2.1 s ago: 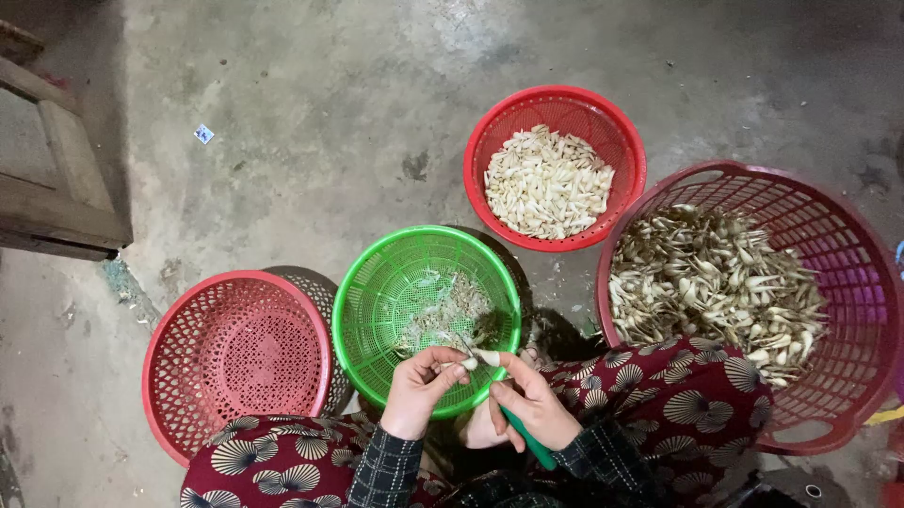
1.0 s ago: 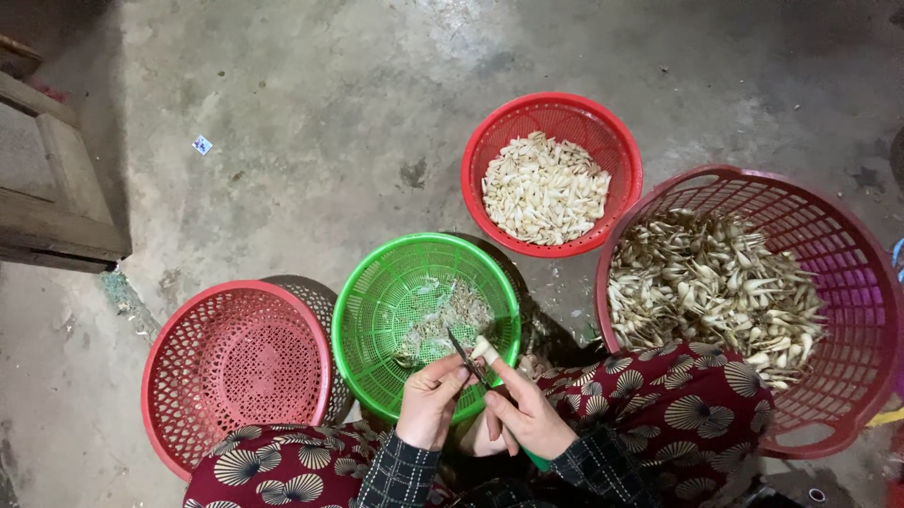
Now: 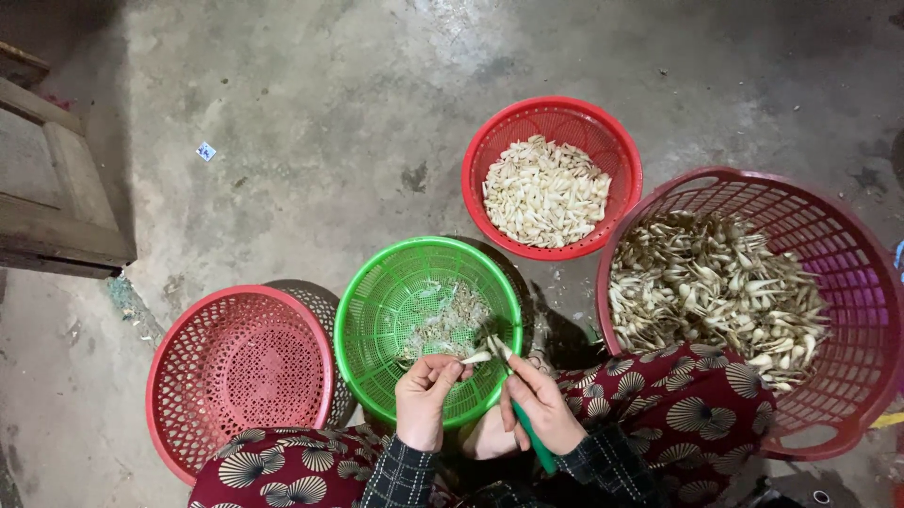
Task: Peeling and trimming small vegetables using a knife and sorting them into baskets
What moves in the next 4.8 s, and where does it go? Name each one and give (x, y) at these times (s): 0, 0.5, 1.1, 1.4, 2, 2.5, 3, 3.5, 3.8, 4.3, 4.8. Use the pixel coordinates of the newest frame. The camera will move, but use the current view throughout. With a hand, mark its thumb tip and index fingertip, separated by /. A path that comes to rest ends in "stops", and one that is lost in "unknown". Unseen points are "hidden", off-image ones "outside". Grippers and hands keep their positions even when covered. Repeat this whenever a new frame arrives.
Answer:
green-handled knife: (518, 409) (518, 411) (501, 415) (503, 417) (513, 418) (499, 412) (508, 407) (497, 407) (525, 416) (529, 403) (528, 395)
left hand: (457, 369)/(458, 363) (457, 370)/(456, 361) (457, 372)/(457, 361) (458, 373)/(456, 363) (458, 372)/(455, 362) (457, 373)/(452, 369) (455, 372)/(451, 362) (458, 369)/(455, 360) (429, 349)/(426, 338) (463, 340)/(451, 345) (461, 334)/(457, 329)
right hand: (512, 383)/(498, 352) (510, 385)/(494, 351) (490, 401)/(495, 336) (494, 397)/(486, 348) (502, 394)/(488, 356) (491, 401)/(484, 345) (499, 394)/(486, 351) (492, 402)/(478, 368) (511, 379)/(513, 329) (520, 381)/(512, 339) (520, 378)/(512, 337)

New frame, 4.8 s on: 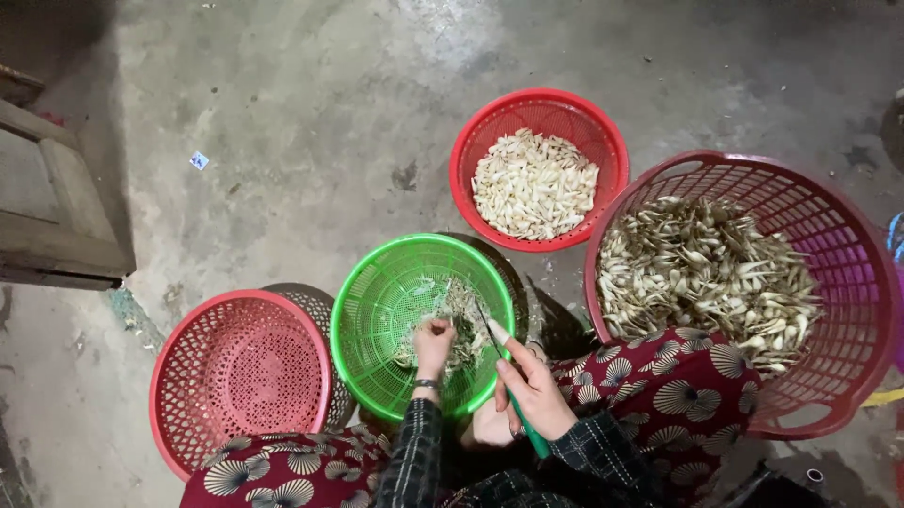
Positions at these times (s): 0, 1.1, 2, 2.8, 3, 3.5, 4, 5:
green-handled knife: (510, 384) (491, 394) (479, 395) (480, 393) (488, 390) stops
small white shallot bulb: (439, 329) (466, 344) stops
left hand: (453, 331)/(448, 326) (441, 350)/(448, 358) (439, 352)/(445, 359) (442, 357)/(445, 362) (443, 351)/(447, 358) (444, 350)/(447, 356) stops
right hand: (500, 367)/(493, 328) (482, 382)/(479, 328) (475, 394)/(479, 329) (476, 391)/(475, 331) (483, 386)/(473, 337) (481, 387)/(472, 356) (483, 387)/(472, 339) (484, 383)/(473, 337)

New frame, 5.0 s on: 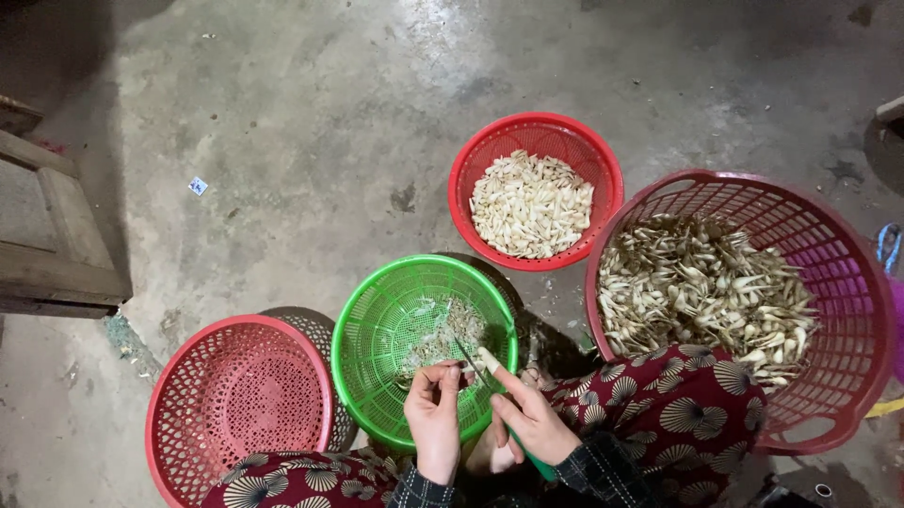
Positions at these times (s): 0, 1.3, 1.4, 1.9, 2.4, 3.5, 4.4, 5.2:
right hand: (496, 403)/(483, 355) (491, 405)/(486, 350) (497, 398)/(485, 356) (497, 403)/(484, 356) (495, 402)/(483, 374) (496, 401)/(483, 353) (501, 403)/(495, 343) (497, 399)/(489, 350)

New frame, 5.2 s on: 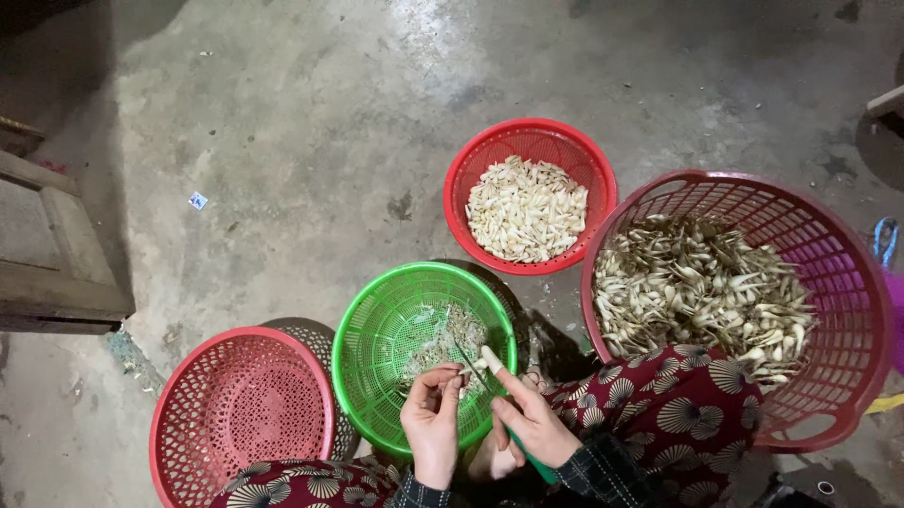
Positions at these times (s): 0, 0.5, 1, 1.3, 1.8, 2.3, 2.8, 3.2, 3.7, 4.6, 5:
green-handled knife: (503, 415) (496, 413) (499, 413) (498, 411) (518, 423) (508, 422) (499, 411) (522, 419) (514, 421) (507, 419) (495, 413)
left hand: (459, 384)/(456, 380) (461, 387)/(457, 380) (461, 381)/(456, 366) (460, 380)/(459, 370) (458, 379)/(446, 364) (464, 380)/(462, 367) (464, 381)/(460, 370) (463, 381)/(459, 369) (462, 380)/(458, 371) stops
right hand: (495, 404)/(487, 355) (492, 416)/(490, 352) (493, 412)/(480, 374) (492, 413)/(477, 377) (501, 397)/(496, 349) (498, 404)/(488, 358) (495, 410)/(485, 359) (509, 390)/(501, 349) (504, 400)/(493, 358) (500, 404)/(489, 369) (490, 415)/(492, 349)

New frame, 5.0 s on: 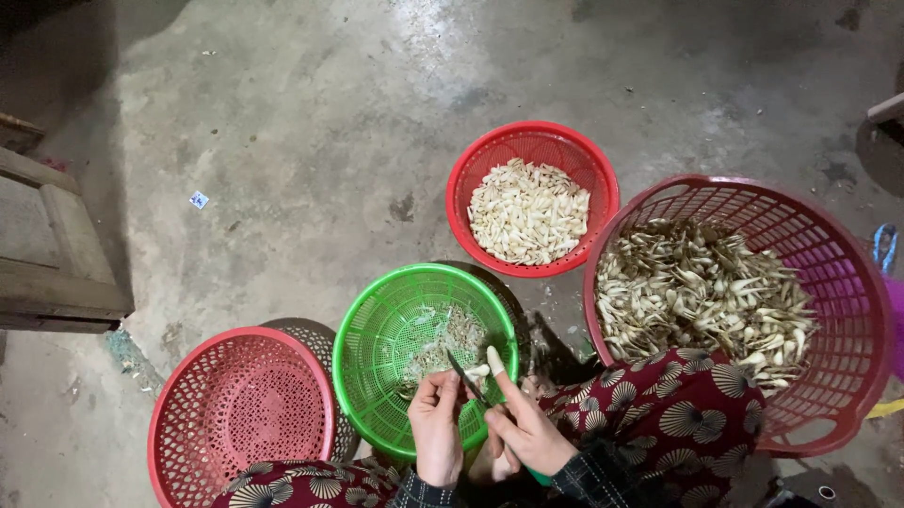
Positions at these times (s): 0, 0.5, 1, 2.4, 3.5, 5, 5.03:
green-handled knife: (494, 415) (506, 422) (495, 417) (507, 426) (501, 413) (516, 385) (516, 386)
left hand: (453, 377)/(460, 378) (457, 381)/(463, 377) (458, 385)/(462, 384) (446, 376)/(454, 368) (468, 380)/(471, 369) (483, 383)/(478, 381) (482, 382)/(477, 379)
right hand: (489, 417)/(492, 351) (497, 405)/(491, 354) (491, 420)/(497, 353) (499, 409)/(487, 369) (497, 414)/(488, 371) (508, 389)/(489, 342) (506, 389)/(489, 342)

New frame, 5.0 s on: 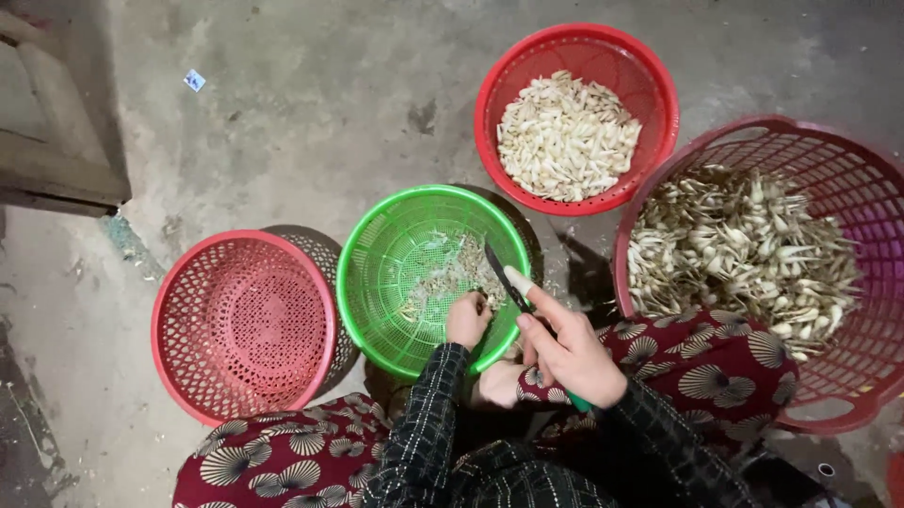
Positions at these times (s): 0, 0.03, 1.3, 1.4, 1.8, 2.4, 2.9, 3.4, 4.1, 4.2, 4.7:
green-handled knife: (534, 322) (534, 323) (507, 355) (516, 349) (503, 357) (508, 350) (508, 349) (511, 344) (506, 363) (501, 356) (530, 363)
slender white shallot bulb: hidden hidden (457, 331) (453, 331) (463, 300) (462, 312) (465, 313) (470, 312) (481, 300) stops
left hand: (486, 310)/(481, 308) (485, 310)/(480, 306) (478, 319)/(482, 303) (476, 316)/(481, 308) (449, 299)/(466, 286) (470, 320)/(468, 305) (471, 320)/(469, 308) (470, 322)/(473, 305) (457, 309)/(462, 306) stops
right hand: (525, 325)/(510, 273) (523, 325)/(509, 272) (500, 351)/(490, 291) (506, 339)/(492, 292) (493, 354)/(489, 291) (501, 349)/(490, 302) (503, 350)/(490, 308) (506, 347)/(495, 303) (496, 350)/(503, 280) (495, 357)/(501, 283) (520, 335)/(507, 295)

